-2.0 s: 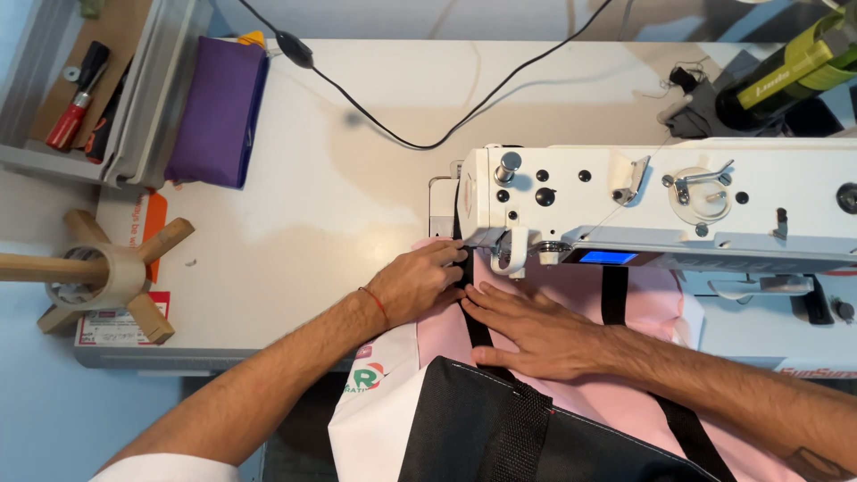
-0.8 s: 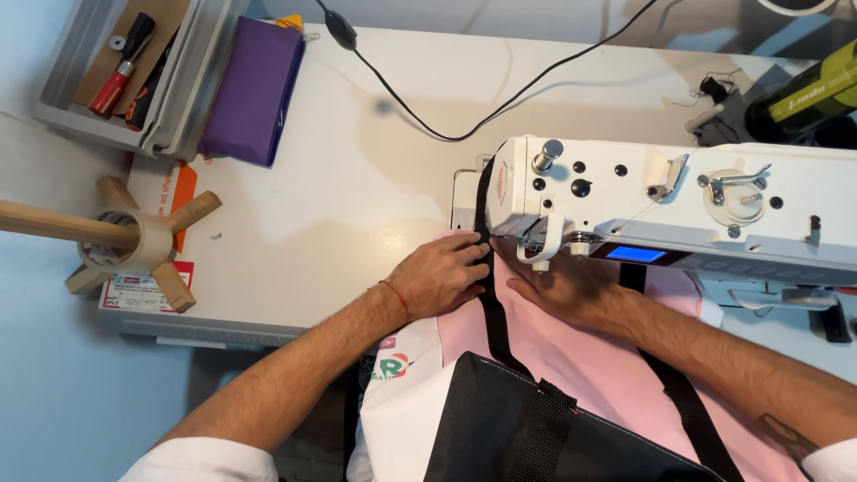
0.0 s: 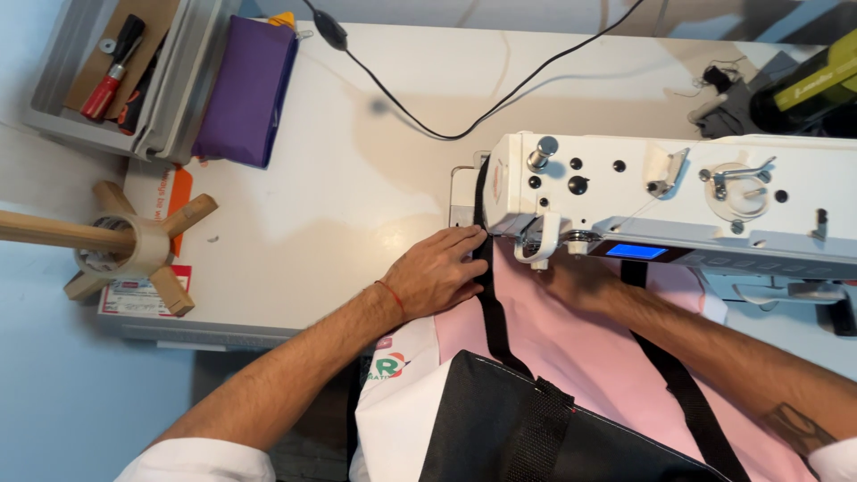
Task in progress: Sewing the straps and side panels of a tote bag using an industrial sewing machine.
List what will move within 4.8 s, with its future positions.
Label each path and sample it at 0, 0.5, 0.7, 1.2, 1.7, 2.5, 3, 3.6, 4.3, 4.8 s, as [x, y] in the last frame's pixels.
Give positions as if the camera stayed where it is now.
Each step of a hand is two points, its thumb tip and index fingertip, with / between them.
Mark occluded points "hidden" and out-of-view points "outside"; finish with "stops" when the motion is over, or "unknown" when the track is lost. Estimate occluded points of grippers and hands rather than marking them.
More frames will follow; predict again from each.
pink, white and black tote bag with straps: [549, 372] [551, 367] [557, 372] [554, 370] [558, 368] [558, 394] [557, 388] [548, 390] [547, 376] [554, 377]
left hand: [478, 291]/[469, 272] [478, 289]/[470, 268] [477, 291]/[472, 270] [479, 290]/[472, 271] [478, 289]/[472, 272] [477, 289]/[480, 260] stops
right hand: [516, 276]/[514, 251] [514, 267]/[497, 240] [519, 263]/[500, 237] [528, 260]/[512, 233] [539, 284]/[526, 263] outside outside [819, 354]/[813, 318] [511, 335]/[490, 287] [506, 337]/[491, 294]

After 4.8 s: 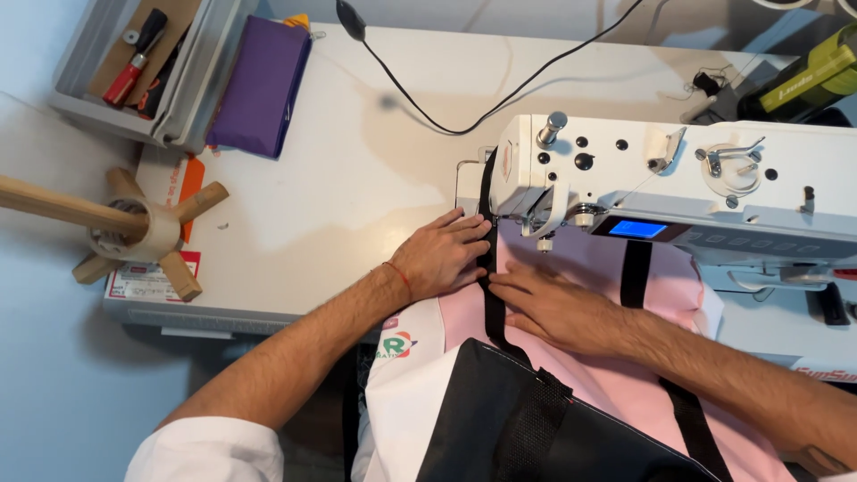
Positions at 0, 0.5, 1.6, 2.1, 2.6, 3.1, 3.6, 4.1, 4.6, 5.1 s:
pink, white and black tote bag with straps: [553, 364] [550, 370] [546, 364] [547, 360] [548, 356] [550, 352] [549, 348] [547, 343] [536, 344] [535, 346]
left hand: [481, 275]/[480, 248] [479, 269]/[477, 245] [481, 260]/[481, 227] [481, 261]/[480, 224] [480, 257]/[479, 219] [479, 250]/[476, 215] [481, 243]/[481, 200] [478, 237]/[485, 194] [427, 222]/[428, 223] [417, 246]/[431, 208]
right hand: [507, 325]/[492, 285] [511, 331]/[493, 289] [510, 319]/[495, 276] [510, 320]/[492, 278] [511, 317]/[491, 273] [513, 311]/[493, 265] [513, 305]/[495, 258] [511, 298]/[494, 251] [513, 297]/[493, 241] [521, 286]/[528, 270]

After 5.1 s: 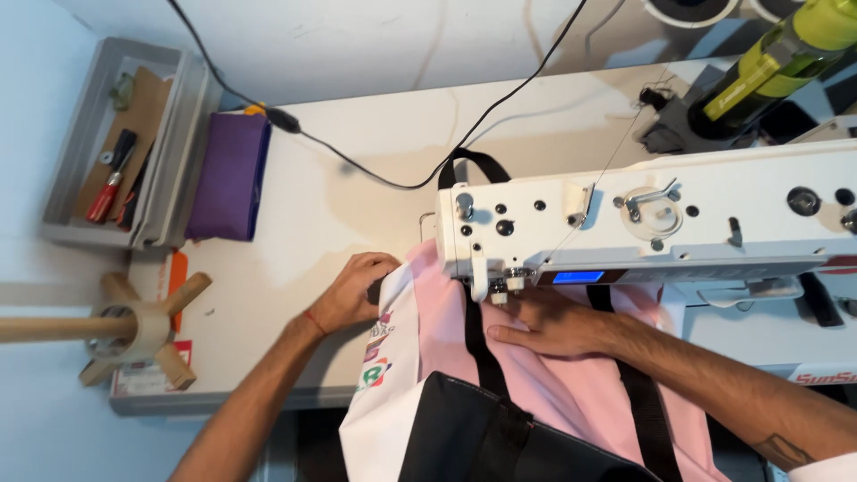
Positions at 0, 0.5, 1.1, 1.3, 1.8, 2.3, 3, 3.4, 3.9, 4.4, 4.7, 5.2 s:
pink, white and black tote bag with straps: [520, 391] [544, 379] [553, 381] [565, 392] [544, 386] [530, 379] stops
left hand: [393, 308]/[400, 270] [413, 336]/[423, 324] [369, 367]/[371, 346] [480, 333]/[489, 333] [464, 347]/[456, 335] [441, 344]/[441, 324] [451, 331]/[444, 310] [450, 333]/[445, 311] [449, 334]/[444, 311] [450, 333]/[445, 309] [451, 329]/[442, 307] [451, 323]/[443, 299]
right hand: [495, 334]/[505, 312] [502, 327]/[480, 310] [519, 324]/[473, 309] [507, 315]/[473, 303] [505, 359]/[469, 340] [502, 308]/[465, 311] [482, 344]/[472, 327] [490, 344]/[472, 329] [490, 345]/[470, 328] [492, 336]/[472, 321] [503, 310]/[469, 309] [509, 293]/[479, 296]

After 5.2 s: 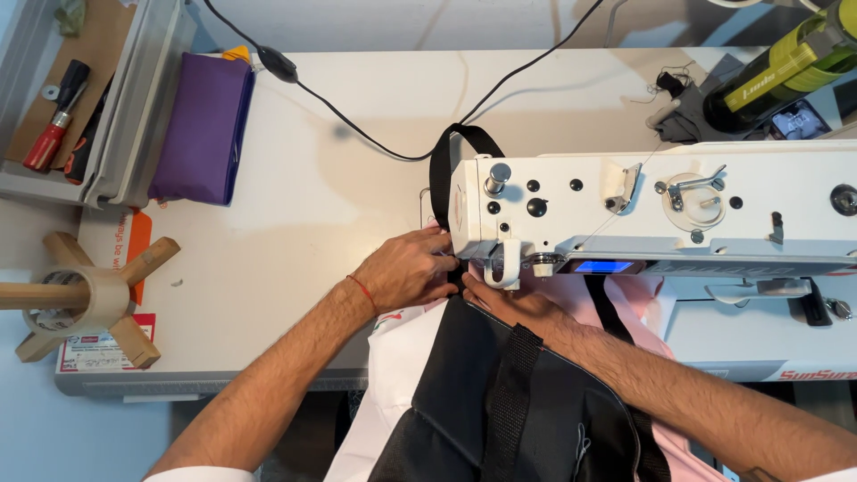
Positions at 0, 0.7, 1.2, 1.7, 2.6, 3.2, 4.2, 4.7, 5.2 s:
pink, white and black tote bag with straps: [525, 359] [520, 360] [502, 336] [535, 364] [528, 366] [524, 360] stops
left hand: [454, 292]/[447, 267] [453, 278]/[443, 266] [397, 241]/[400, 226] [445, 276]/[464, 297] [442, 329]/[465, 323] [409, 327]/[482, 309] [414, 323]/[475, 310] [372, 281]/[381, 270] [460, 297]/[442, 284]
right hand: [511, 266]/[478, 267] [492, 307]/[478, 285] [611, 372]/[586, 324] outside/[588, 436] [627, 341]/[605, 316] [643, 335]/[615, 301] [530, 312]/[494, 287] [513, 323]/[474, 295] [509, 307]/[478, 289]

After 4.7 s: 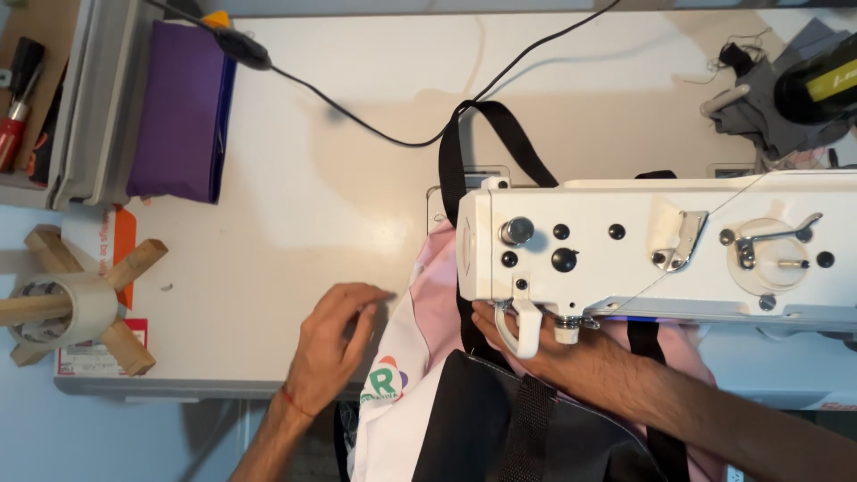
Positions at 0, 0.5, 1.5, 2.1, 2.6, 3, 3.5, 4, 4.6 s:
pink, white and black tote bag with straps: [536, 386] [541, 391] [534, 380] [549, 428] [538, 398] [535, 383] stops
left hand: [372, 309]/[382, 295] [471, 323]/[451, 306] [468, 332]/[459, 259] outside/[481, 448] [474, 306]/[461, 281] [471, 315]/[470, 265] [472, 317]/[470, 255] [472, 317]/[472, 249] [474, 311]/[472, 242]
right hand: [530, 347]/[487, 315] [525, 325]/[491, 307] [539, 288]/[477, 308] [535, 342]/[490, 313] [541, 337]/[492, 310] [534, 325]/[487, 307] [537, 329]/[489, 307] [532, 332]/[490, 308] [531, 325]/[492, 304]

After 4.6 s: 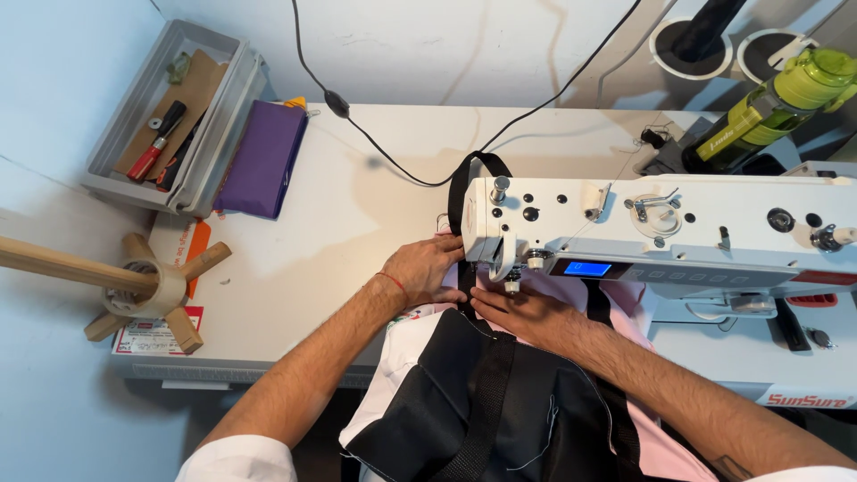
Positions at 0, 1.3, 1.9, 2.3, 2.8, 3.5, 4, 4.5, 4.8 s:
left hand: [462, 303]/[461, 250] [462, 298]/[465, 244] [461, 295]/[466, 241] [461, 291]/[466, 238] [463, 286]/[464, 234] [461, 289]/[468, 235] [464, 285]/[462, 235] stops
right hand: [509, 325]/[477, 302] [518, 291]/[478, 299] [510, 301]/[479, 289] [497, 310]/[476, 296] [528, 270]/[487, 278] [633, 338]/[618, 310] [614, 310]/[612, 301] [627, 315]/[620, 302] [629, 321]/[625, 308]

